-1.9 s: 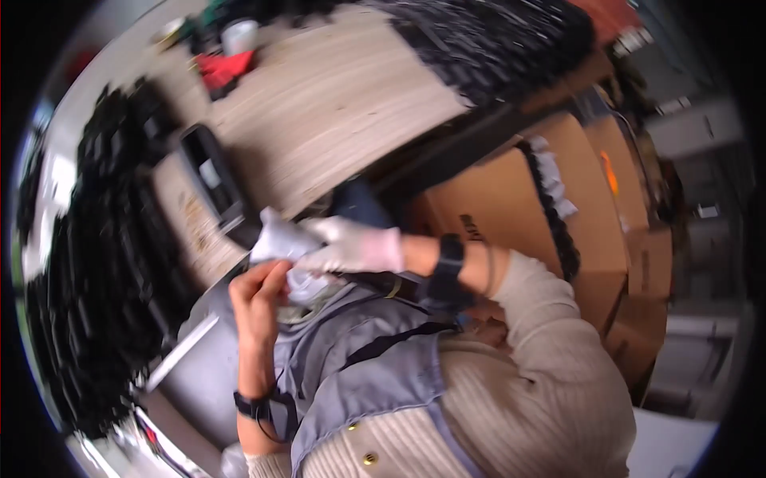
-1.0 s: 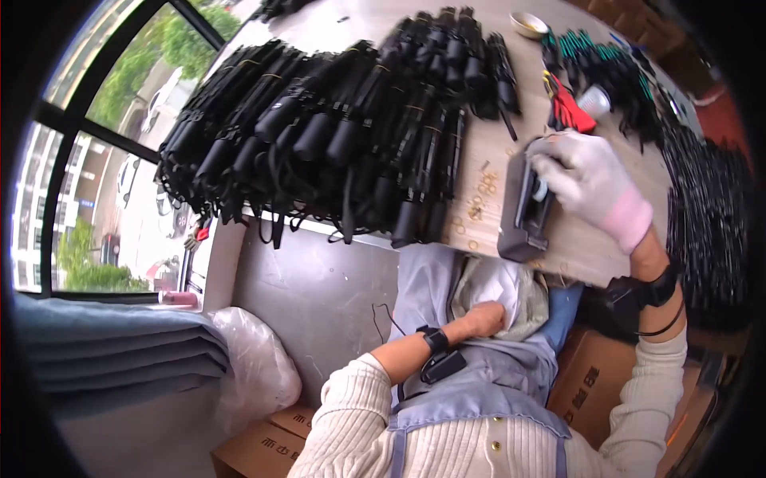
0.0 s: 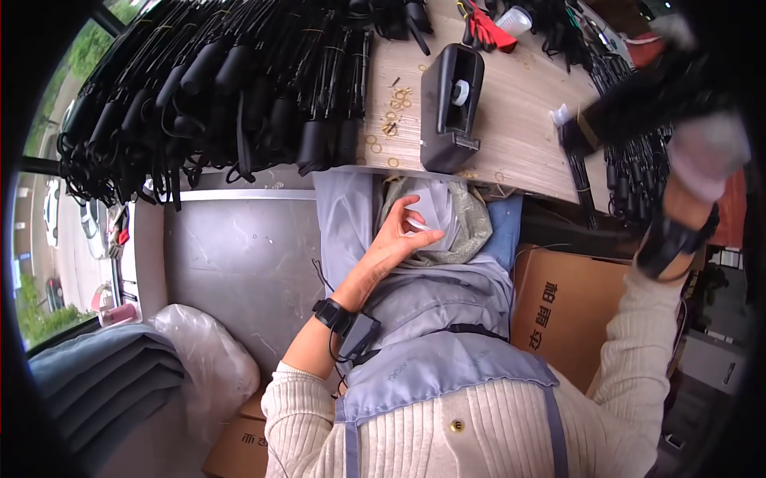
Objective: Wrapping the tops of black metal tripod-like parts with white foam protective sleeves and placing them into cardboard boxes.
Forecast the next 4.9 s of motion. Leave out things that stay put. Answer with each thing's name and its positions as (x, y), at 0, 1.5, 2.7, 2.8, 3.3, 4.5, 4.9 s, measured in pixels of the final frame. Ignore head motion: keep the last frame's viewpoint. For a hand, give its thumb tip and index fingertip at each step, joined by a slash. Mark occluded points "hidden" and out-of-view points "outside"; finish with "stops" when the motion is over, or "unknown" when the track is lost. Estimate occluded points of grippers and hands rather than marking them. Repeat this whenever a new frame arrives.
white foam sleeve: (425, 217) (472, 201) (520, 214) (516, 213) (457, 190) (490, 180) (493, 199)
left hand: (425, 217)/(419, 206) (466, 191)/(469, 192) (455, 225)/(454, 210) (451, 181)/(450, 168) (463, 243)/(459, 238) (439, 183)/(443, 197) (482, 215)/(479, 222)

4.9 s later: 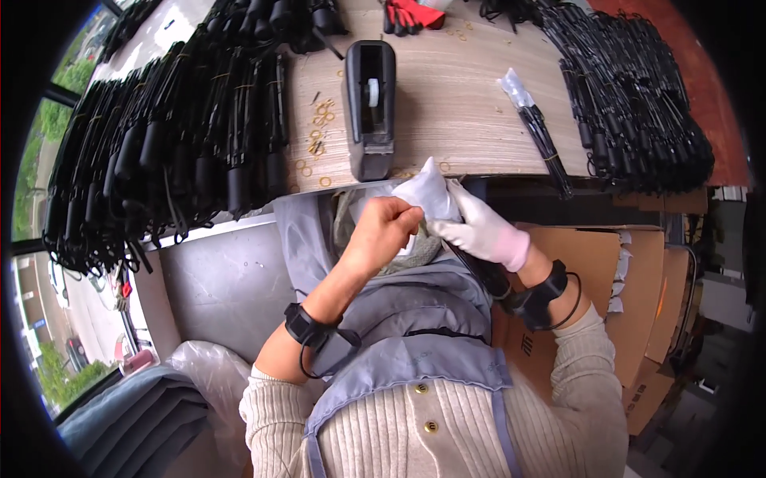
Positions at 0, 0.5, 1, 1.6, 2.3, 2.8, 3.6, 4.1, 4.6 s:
black folded umbrella frame: (467, 251) hidden hidden (531, 127) stops
black folded umbrella frame: hidden hidden (130, 139) outside (438, 245) (463, 252) (452, 243) (450, 240) (464, 232)
white foam sleeve: (426, 195) hidden hidden (498, 81) stops
white foam sleeve: hidden hidden hidden (334, 214) (389, 194) (479, 214) (389, 195) (381, 233) (400, 194)
left hand: (426, 210)/(427, 217) (392, 232)/(388, 227) (374, 233)/(375, 225) (335, 203)/(334, 195) (388, 171)/(376, 171) (468, 255)/(476, 225) (405, 211)/(402, 205) (365, 205)/(368, 188) (379, 187)/(388, 207)
right hand: (429, 217)/(428, 173) (456, 56)/(456, 28) (165, 137)/(135, 149) unknown

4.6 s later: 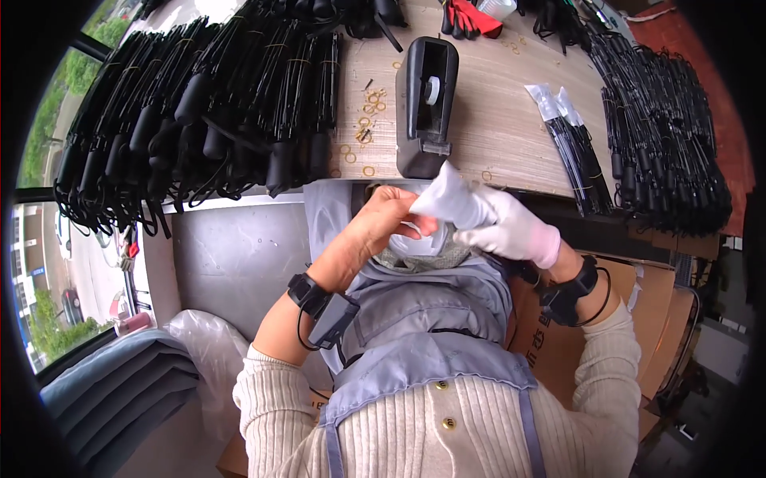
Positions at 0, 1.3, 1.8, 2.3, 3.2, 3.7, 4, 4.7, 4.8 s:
black folded umbrella frame: (503, 245) hidden (559, 153) stops
black folded umbrella frame: hidden (204, 68) (340, 144) (489, 256) (487, 247) (479, 244) (493, 249) (487, 256) (486, 252)
white foam sleeve: (451, 200) hidden (533, 106) stops
white foam sleeve: hidden hidden (381, 212) (444, 206) (468, 188) (466, 182) (490, 187) (480, 221) (485, 219)
left hand: (422, 187)/(427, 208) (414, 227)/(412, 227) (377, 206)/(374, 215) (443, 199)/(429, 194) (467, 211)/(469, 198) (464, 193)/(464, 179) (494, 239)/(496, 217) (459, 222)/(459, 207) (478, 241)/(480, 231)
right hand: (460, 231)/(457, 208) (265, 64)/(238, 61) outside (474, 217)/(477, 205) (466, 240)/(473, 219) (458, 249)/(470, 221) (540, 244)/(503, 181) (486, 254)/(467, 212) (493, 238)/(475, 195)

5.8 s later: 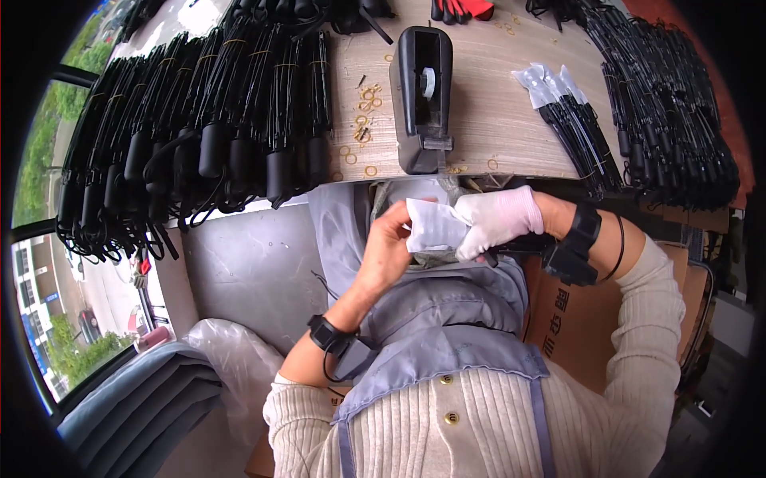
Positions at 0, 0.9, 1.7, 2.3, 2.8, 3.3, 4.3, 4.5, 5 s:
black folded umbrella frame: (503, 240) (514, 256) hidden hidden hidden (543, 132) stops
black folded umbrella frame: hidden hidden hidden (241, 99) (620, 130) (521, 256) (537, 262) (513, 247) (498, 234)
white foam sleeve: (436, 227) (477, 193) hidden hidden hidden (508, 80) stops
white foam sleeve: hidden hidden hidden hidden (394, 202) (416, 182) (500, 203) (506, 204) (432, 185)
left hand: (430, 221)/(433, 213) (440, 193)/(449, 210) (425, 214)/(424, 214) (424, 252)/(422, 245) (419, 209)/(419, 200) (432, 162)/(423, 164) (485, 248)/(483, 215) (437, 190)/(437, 184) (465, 220)/(459, 220)
right hand: (465, 263)/(469, 255) (482, 233)/(455, 197) (449, 45)/(442, 19) (270, 114)/(240, 123) (628, 104)/(597, 66) (501, 251)/(491, 234) (505, 247)/(491, 193) (500, 239)/(486, 215) (450, 228)/(449, 227)

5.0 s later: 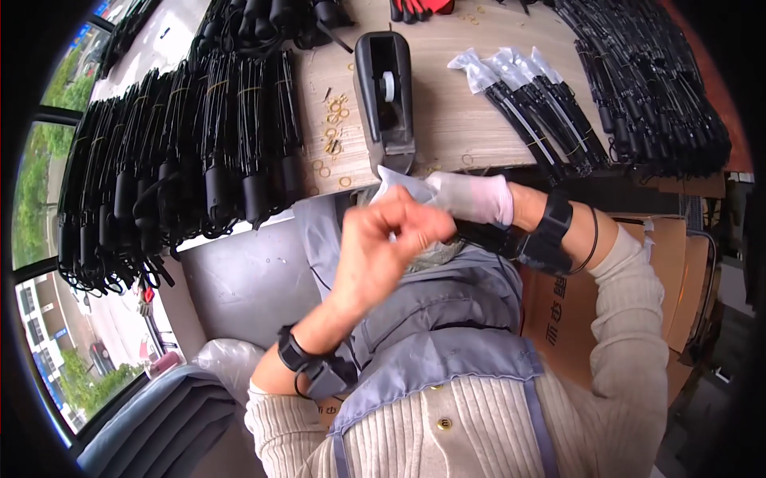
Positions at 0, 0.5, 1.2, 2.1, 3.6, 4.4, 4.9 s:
black folded umbrella frame: (476, 229) (462, 249) (469, 232) (499, 134) hidden (523, 98) (523, 98)
black folded umbrella frame: hidden hidden hidden hidden outside (480, 234) (489, 242)
white foam sleeve: (403, 189) (401, 251) (419, 176) (455, 75) hidden (483, 49) (483, 49)
left hand: (435, 220)/(430, 221) (400, 251)/(404, 219) (403, 189)/(413, 209) (497, 206)/(497, 171) (394, 228)/(396, 223) (378, 221)/(379, 212) (407, 233)/(405, 232)
right hand: (426, 230)/(426, 228) (418, 237)/(421, 251) (440, 217)/(428, 186) (470, 110)/(479, 80) unknown

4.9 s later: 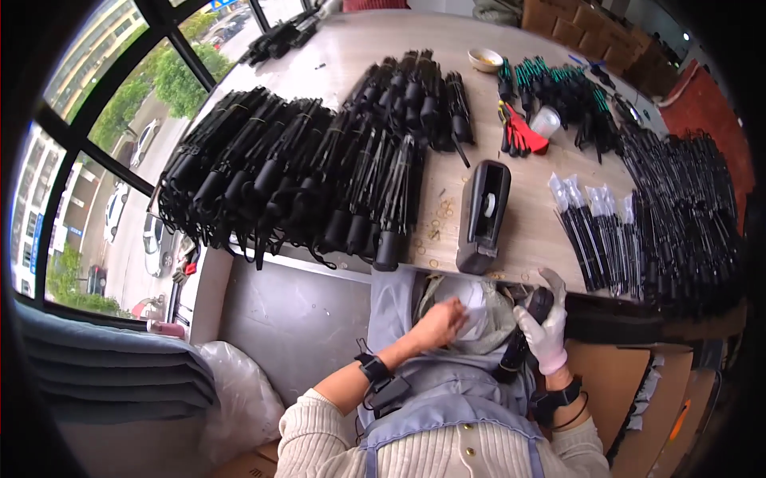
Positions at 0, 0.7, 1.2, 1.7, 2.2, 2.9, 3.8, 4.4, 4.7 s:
black folded umbrella frame: (523, 335) (497, 336) (519, 321) (520, 322) (511, 330) (511, 338) (515, 324) (533, 312) (517, 321)
white foam sleeve: (470, 306) (475, 267) (436, 235) (435, 234) (467, 240) (523, 316) (463, 298) (475, 295) (490, 274)
left hand: (459, 317)/(456, 317) (466, 258)/(469, 256) (429, 244)/(431, 244) (421, 231)/(423, 227) (454, 240)/(457, 237) (510, 341)/(517, 314) (461, 329)/(463, 321) (473, 274)/(476, 276) (468, 272)/(471, 289)
right hand: (521, 304)/(537, 274) (485, 339)/(492, 321) (514, 307)/(526, 284) (531, 303)/(526, 273) (496, 325)/(499, 312) (524, 332)/(511, 278) (477, 330)/(472, 331) (497, 312)/(491, 295) (491, 306)/(491, 289)

